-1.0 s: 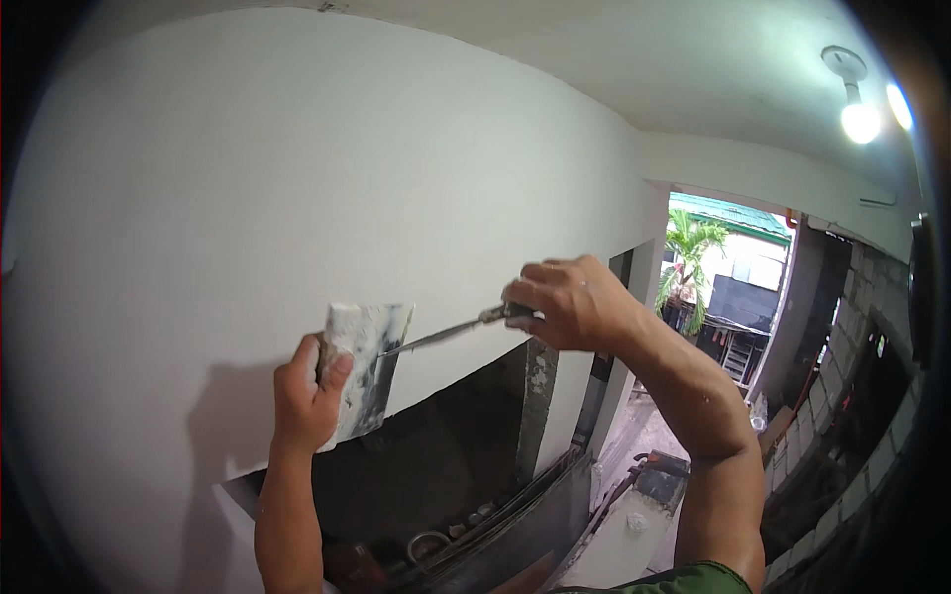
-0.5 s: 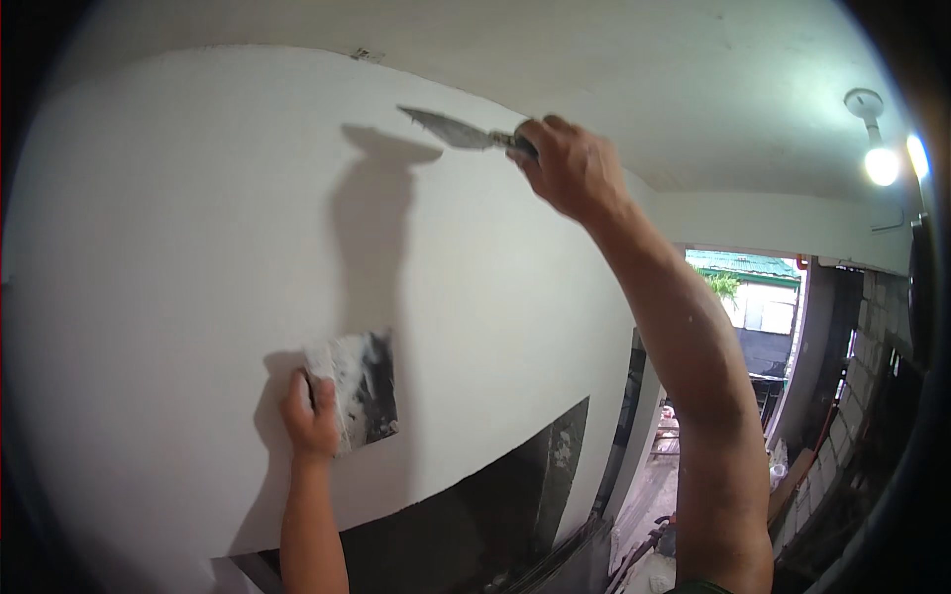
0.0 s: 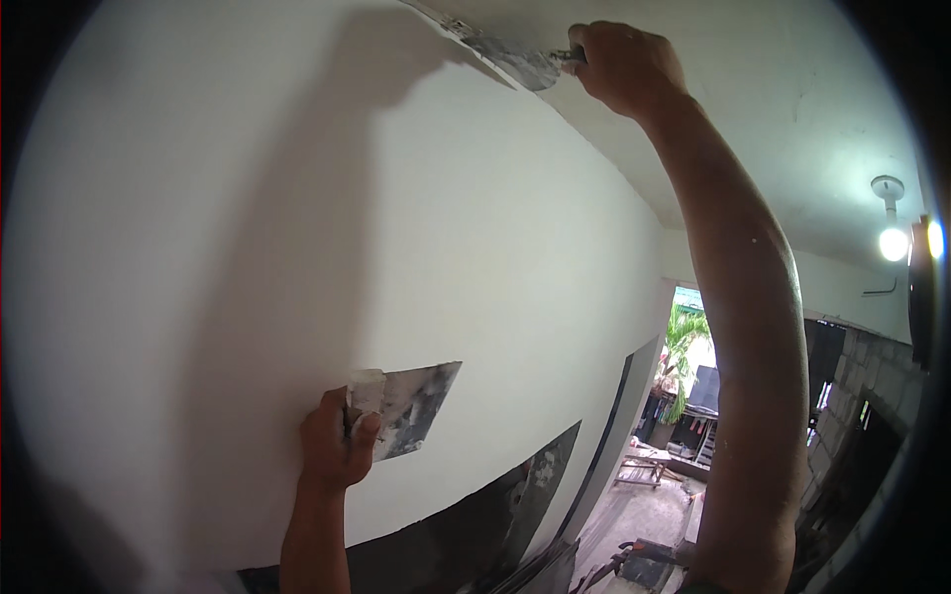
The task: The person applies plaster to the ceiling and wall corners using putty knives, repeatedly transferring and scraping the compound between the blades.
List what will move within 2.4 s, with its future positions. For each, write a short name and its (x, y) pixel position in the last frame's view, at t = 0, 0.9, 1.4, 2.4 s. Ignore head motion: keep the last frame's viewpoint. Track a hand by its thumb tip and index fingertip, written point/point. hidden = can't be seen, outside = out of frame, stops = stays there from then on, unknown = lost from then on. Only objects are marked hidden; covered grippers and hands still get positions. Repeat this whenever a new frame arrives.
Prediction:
dark-handled putty knife: (523, 62) (555, 45) (515, 60) (540, 51)
left hand: (377, 415)/(353, 393) (387, 409)/(369, 385) (388, 415)/(369, 389) (394, 417)/(378, 388)
right hand: (574, 62)/(589, 53) (614, 73)/(637, 69) (570, 80)/(590, 76) (595, 82)/(617, 79)

